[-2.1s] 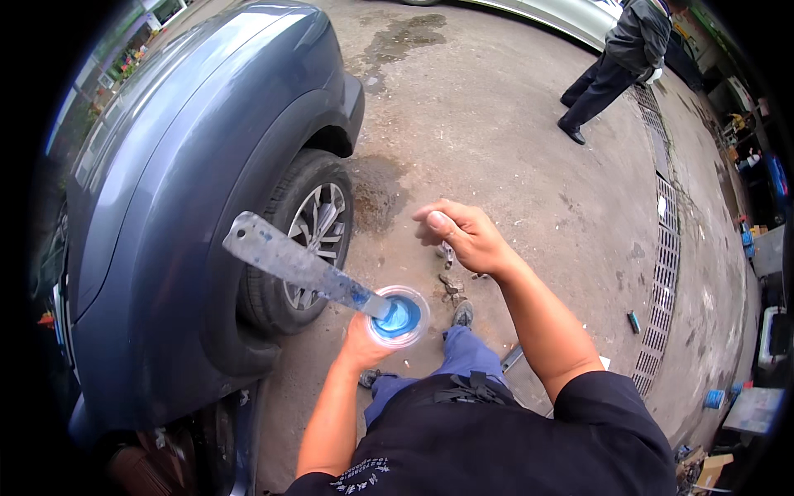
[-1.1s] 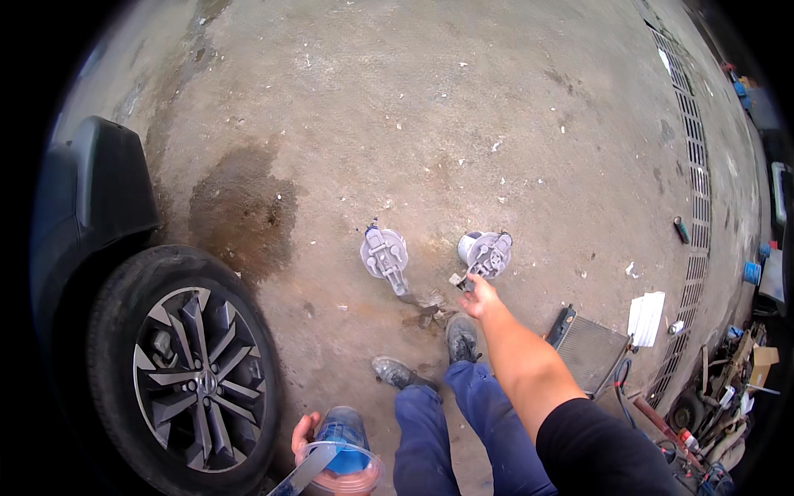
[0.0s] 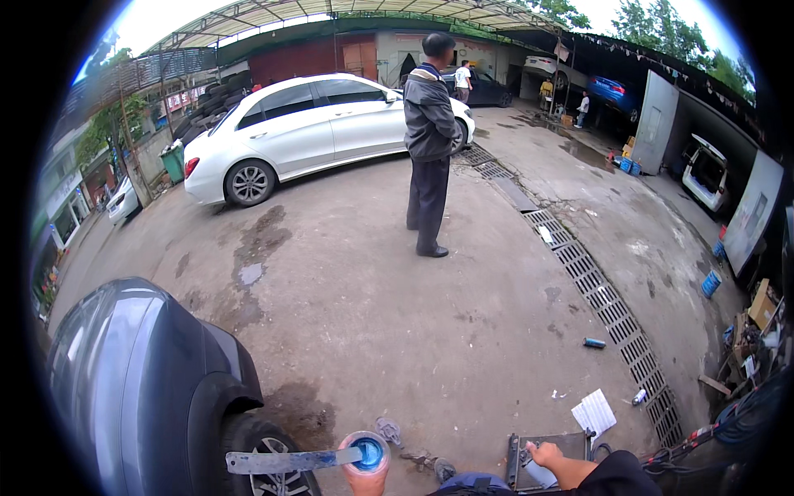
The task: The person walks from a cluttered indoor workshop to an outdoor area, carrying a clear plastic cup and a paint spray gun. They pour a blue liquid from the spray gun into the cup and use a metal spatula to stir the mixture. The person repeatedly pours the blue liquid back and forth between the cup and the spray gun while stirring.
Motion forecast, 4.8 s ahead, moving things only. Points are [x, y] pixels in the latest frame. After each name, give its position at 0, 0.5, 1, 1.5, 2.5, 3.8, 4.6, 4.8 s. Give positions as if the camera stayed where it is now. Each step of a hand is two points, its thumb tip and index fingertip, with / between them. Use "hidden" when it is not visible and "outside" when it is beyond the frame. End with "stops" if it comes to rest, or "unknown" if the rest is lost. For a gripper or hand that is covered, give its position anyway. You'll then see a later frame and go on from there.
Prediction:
clear plastic cup of blue paint: [365, 454] [353, 454] [366, 443] [379, 444] [428, 433] stops
long metal spatula: [294, 461] [281, 449] [291, 438] [305, 433] [378, 387] stops
white paint can with gray pouring lid: [538, 467] [532, 485] [539, 468] [545, 458] [438, 439] [431, 458] [424, 461] [420, 463]
left hand: [388, 458]/[354, 439] [375, 461]/[339, 440] [387, 452]/[349, 430] [400, 453]/[366, 428] [440, 447]/[411, 426] stops
right hand: [530, 447]/[543, 452] [526, 461]/[540, 464] [530, 451]/[545, 453] [530, 435]/[547, 435] [481, 439]/[505, 396] [484, 439]/[494, 413] [475, 439]/[498, 403] [470, 443]/[500, 398]

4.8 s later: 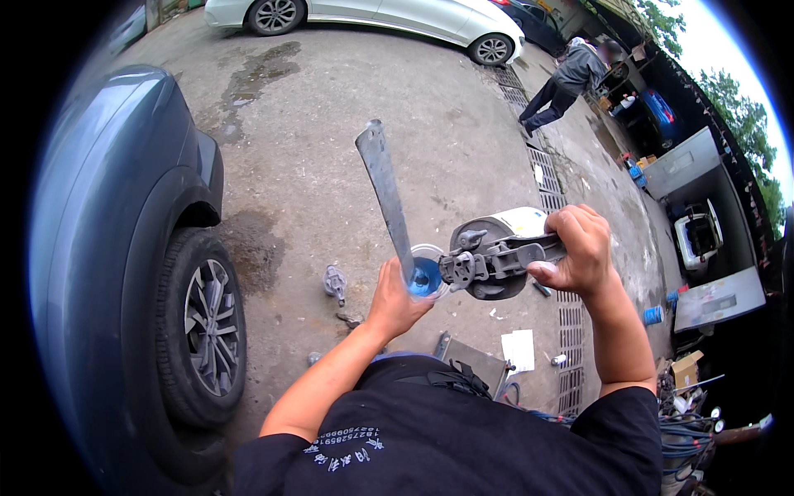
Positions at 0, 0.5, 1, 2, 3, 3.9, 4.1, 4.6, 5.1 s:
clear plastic cup of blue paint: [424, 273] [389, 282] [374, 287] [345, 296] [463, 320] [463, 316] [454, 316] [456, 307] [467, 310]
long metal spatula: [388, 200] [341, 237] [325, 258] [294, 298] [428, 261] [530, 280] [528, 305] [552, 304] [554, 284]
white paint can with gray pouring lid: [500, 253] [571, 231] [446, 267] [409, 251] hidden hidden hidden hidden hidden
left hand: [431, 294]/[414, 258] [403, 299]/[387, 269] [341, 305]/[329, 288] [363, 304]/[338, 280] [469, 339]/[465, 303] [470, 334]/[461, 299] [473, 324]/[461, 288] [464, 325]/[453, 291] [474, 329]/[465, 296]
right hand: [517, 266]/[554, 232] [510, 231]/[512, 244] [426, 296]/[419, 303] [403, 343]/[409, 348] [532, 285]/[528, 277] [532, 291]/[537, 277] [531, 317]/[536, 304] [551, 312]/[553, 305] [554, 292]/[557, 284]

